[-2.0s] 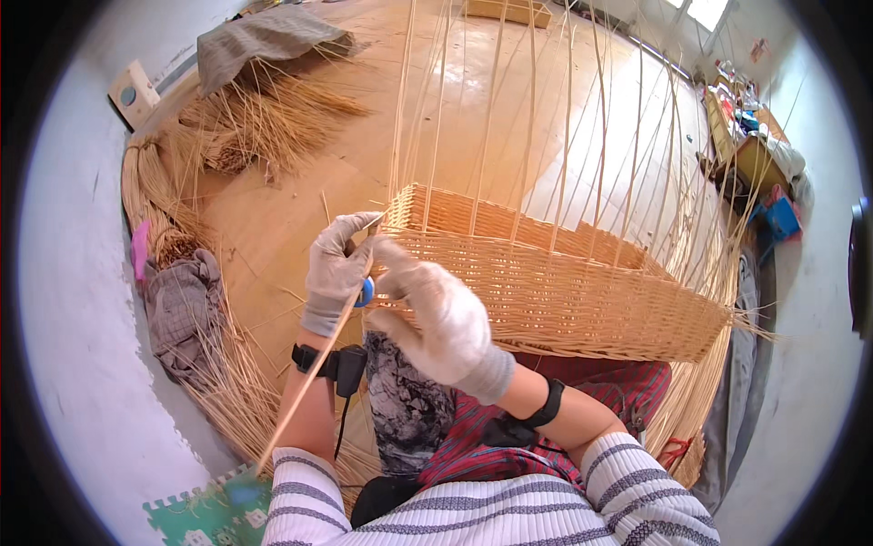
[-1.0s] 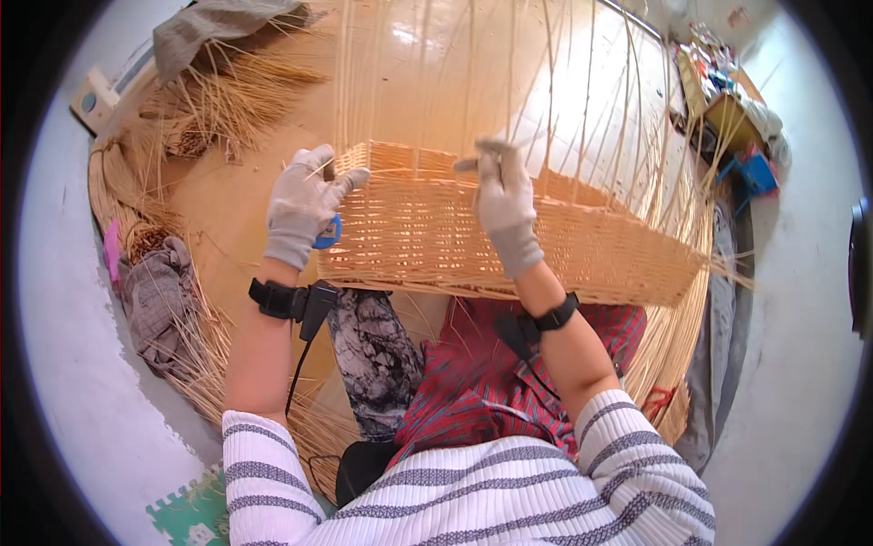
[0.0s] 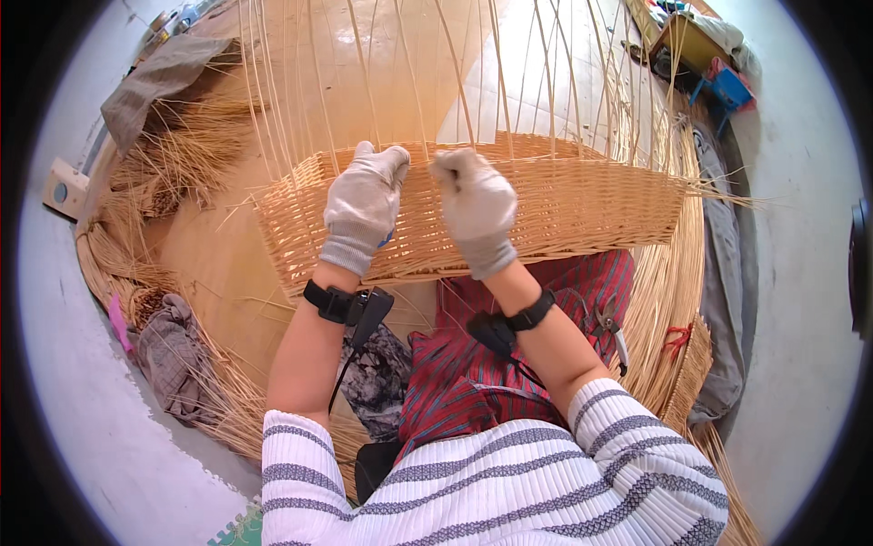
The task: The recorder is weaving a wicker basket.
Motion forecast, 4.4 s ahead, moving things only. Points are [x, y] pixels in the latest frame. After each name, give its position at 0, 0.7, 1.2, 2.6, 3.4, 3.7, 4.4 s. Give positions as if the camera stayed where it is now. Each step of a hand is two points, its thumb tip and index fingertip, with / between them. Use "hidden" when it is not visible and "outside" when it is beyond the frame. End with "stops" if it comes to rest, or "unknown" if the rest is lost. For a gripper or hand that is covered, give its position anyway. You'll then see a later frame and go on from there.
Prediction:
wicker basket: [443, 216] [473, 210] [488, 218] [488, 210] [481, 208] [475, 205] [464, 197]
blue tape measure: [386, 239] [425, 352] [452, 420] [450, 310] [447, 316] [429, 320] [387, 329]
red-handled pruning shears: hidden hidden [662, 317] [631, 291] [629, 287] [626, 280] [647, 321]
left hand: [400, 171]/[401, 162] [410, 215]/[405, 173] [505, 378]/[508, 343] [439, 268]/[451, 277] [438, 271]/[452, 265] [414, 273]/[429, 282] [369, 289]/[381, 284]
right hand: [439, 164]/[444, 163] [567, 353]/[612, 301] [632, 328]/[645, 308] [611, 293]/[619, 279] [609, 290]/[616, 277] [602, 289]/[611, 276] [618, 324]/[635, 302]

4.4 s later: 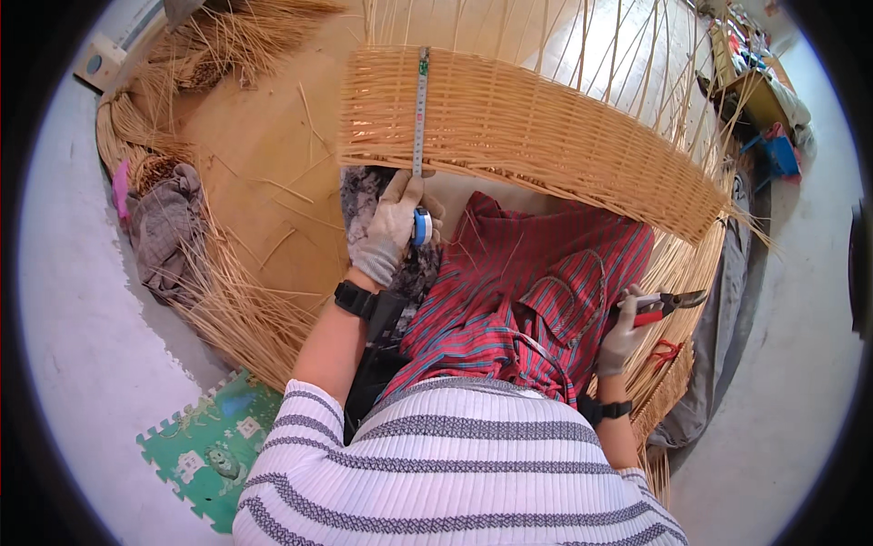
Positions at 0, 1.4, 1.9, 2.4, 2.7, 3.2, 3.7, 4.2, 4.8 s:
wicker basket: [532, 130] [502, 169] [539, 151] [539, 151] [539, 151] [559, 149] [541, 138] [541, 138] [534, 131]
blue tape measure: [421, 227] [360, 127] [291, 214] [454, 259] hidden hidden hidden [480, 267] [422, 225]
red-handled pruning shears: [662, 306] [380, 55] [464, 30] [599, 334] [566, 341] hidden hidden hidden hidden
left hand: [419, 178]/[429, 180] [365, 92]/[371, 83] [264, 163]/[244, 156] [467, 205]/[474, 200] [539, 224]/[542, 216] [598, 135]/[599, 98] [610, 188]/[621, 164] [500, 228]/[492, 186] [423, 172]/[438, 187]
right hand: [636, 299]/[655, 285] [411, 26]/[419, 16] [480, 69]/[499, 27] [589, 338]/[593, 330] [554, 343]/[563, 349] [549, 331]/[567, 337] [637, 286]/[641, 275] [514, 185]/[510, 174] [440, 19]/[439, 20]

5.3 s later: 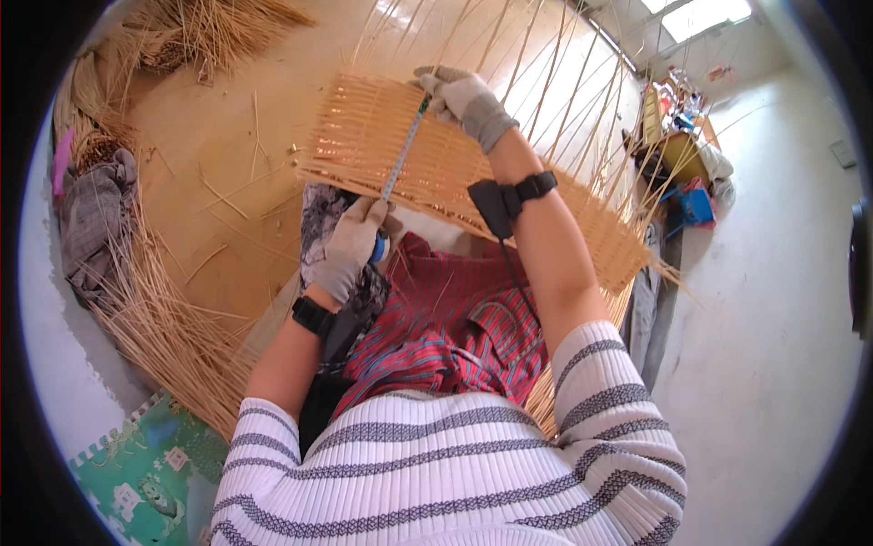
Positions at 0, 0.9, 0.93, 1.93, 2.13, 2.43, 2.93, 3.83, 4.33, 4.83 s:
wicker basket: [471, 171] [464, 174] [466, 174] [477, 168] [474, 171] [480, 169] [478, 175] [478, 174] [488, 177] [487, 179]
blue tape measure: [379, 248] [378, 247] [378, 246] [415, 256] [414, 256] [426, 259] [443, 265] [438, 265] [459, 275] [467, 275]
left hand: [383, 202]/[391, 214] [383, 205]/[396, 211] [383, 204]/[395, 210] [418, 215]/[427, 222] [416, 214]/[424, 221] [425, 216]/[432, 222] [447, 226]/[454, 233] [445, 226]/[450, 232] [463, 237]/[468, 244] [472, 237]/[477, 246]
right hand: [421, 78]/[415, 78] [415, 76]/[415, 75] [416, 75]/[416, 73] [451, 100]/[463, 95] [446, 97]/[455, 94] [471, 100]/[478, 99] [485, 120]/[491, 116] [481, 116]/[484, 108] [498, 131]/[505, 125] [511, 133]/[522, 126]

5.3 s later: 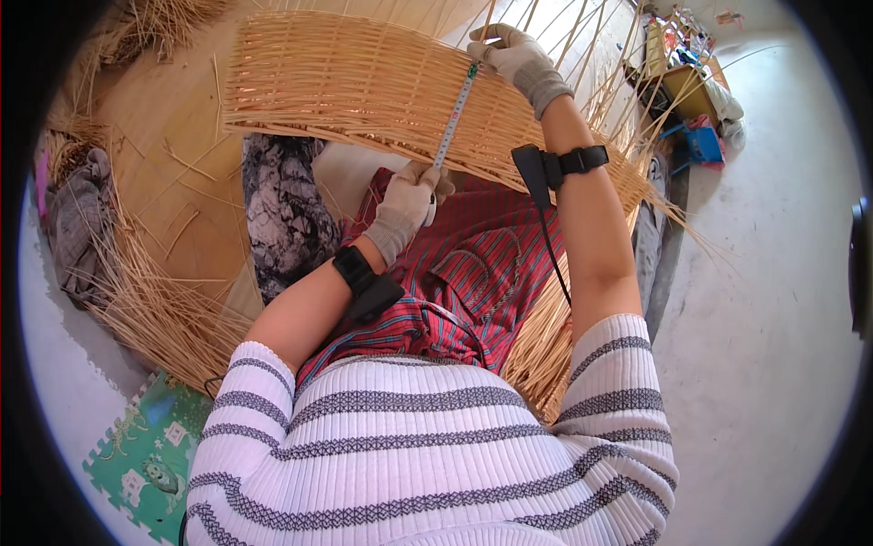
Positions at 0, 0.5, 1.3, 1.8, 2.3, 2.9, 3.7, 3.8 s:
wicker basket: [443, 102] [458, 104] [434, 109] [455, 141] [478, 145] [461, 142] [526, 126] [513, 120]
blue tape measure: [430, 210] [408, 214] [335, 89] [618, 165] [635, 195] [528, 270] [498, 315] [493, 314]
left hand: [435, 169]/[442, 179] [424, 172]/[433, 176] [235, 36]/[236, 30] [202, 42]/[204, 38] [178, 49]/[182, 44] [272, 33]/[271, 13] [619, 179]/[635, 166] [621, 177]/[632, 157]
right hand: [465, 50]/[473, 43] [455, 104]/[457, 95] [294, 70]/[304, 81] [607, 153]/[605, 157] [635, 190]/[639, 189] [527, 276]/[519, 271] [506, 276]/[476, 286] [502, 277]/[473, 286]

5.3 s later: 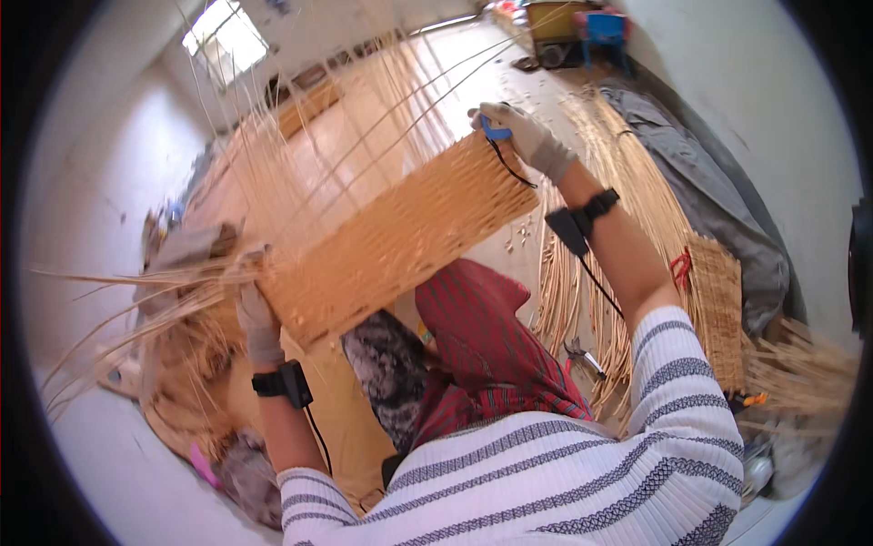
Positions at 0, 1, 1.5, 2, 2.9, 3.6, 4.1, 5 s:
wicker basket: [396, 239] [424, 211] [423, 223] [385, 229] [394, 241] [397, 242] [397, 243] [372, 242]
blue tape measure: [494, 130] [533, 109] [542, 137] [475, 146] [492, 185] [480, 193] [507, 209] hidden
left hand: [244, 267]/[258, 250] [279, 224]/[309, 220] [280, 255]/[303, 242] [262, 248]/[271, 245] [390, 241]/[371, 225] [450, 195]/[437, 184] [450, 203]/[445, 185] [309, 311]/[308, 309]
right hand: [497, 117]/[482, 107] [524, 89]/[515, 99] [539, 114]/[526, 125] [472, 129]/[469, 139] [480, 176]/[476, 173] [461, 187]/[469, 181] [485, 212]/[489, 207] [422, 300]/[420, 292]

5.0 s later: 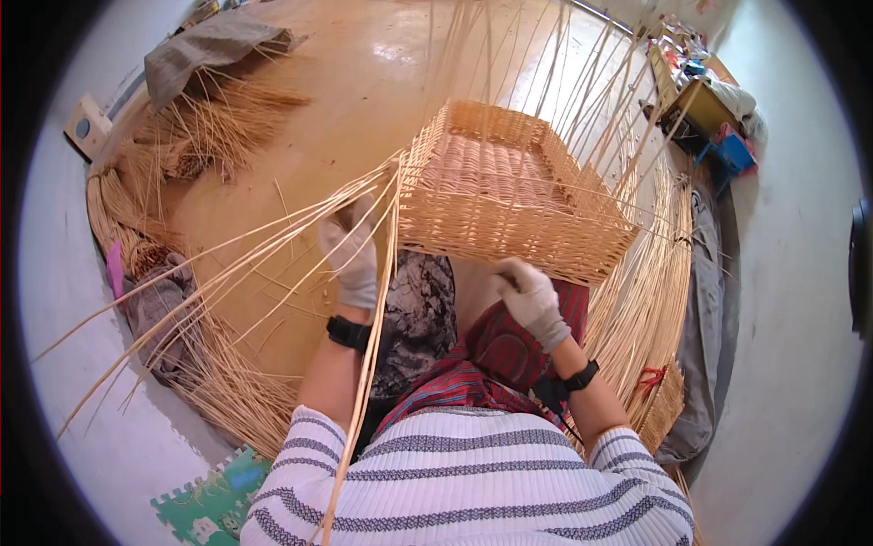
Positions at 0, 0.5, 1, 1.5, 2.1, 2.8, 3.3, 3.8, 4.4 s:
wicker basket: [502, 191] [502, 188] [501, 182] [498, 182] [493, 178] [498, 182] [502, 189] [513, 200] [524, 192]
left hand: [372, 207]/[370, 203] [372, 215]/[378, 185] [364, 195]/[369, 182] [428, 199]/[401, 178] [423, 190]/[405, 150] [409, 192]/[407, 183] [482, 194]/[463, 179] [463, 187]/[466, 186] [521, 228]/[538, 190]
right hand: [498, 279]/[500, 269] [357, 336]/[348, 319] [531, 198]/[513, 199] [525, 207]/[524, 197] [506, 170]/[494, 156] [535, 188]/[540, 166] [531, 121]/[544, 86] [502, 203]/[500, 198] [566, 232]/[573, 217]

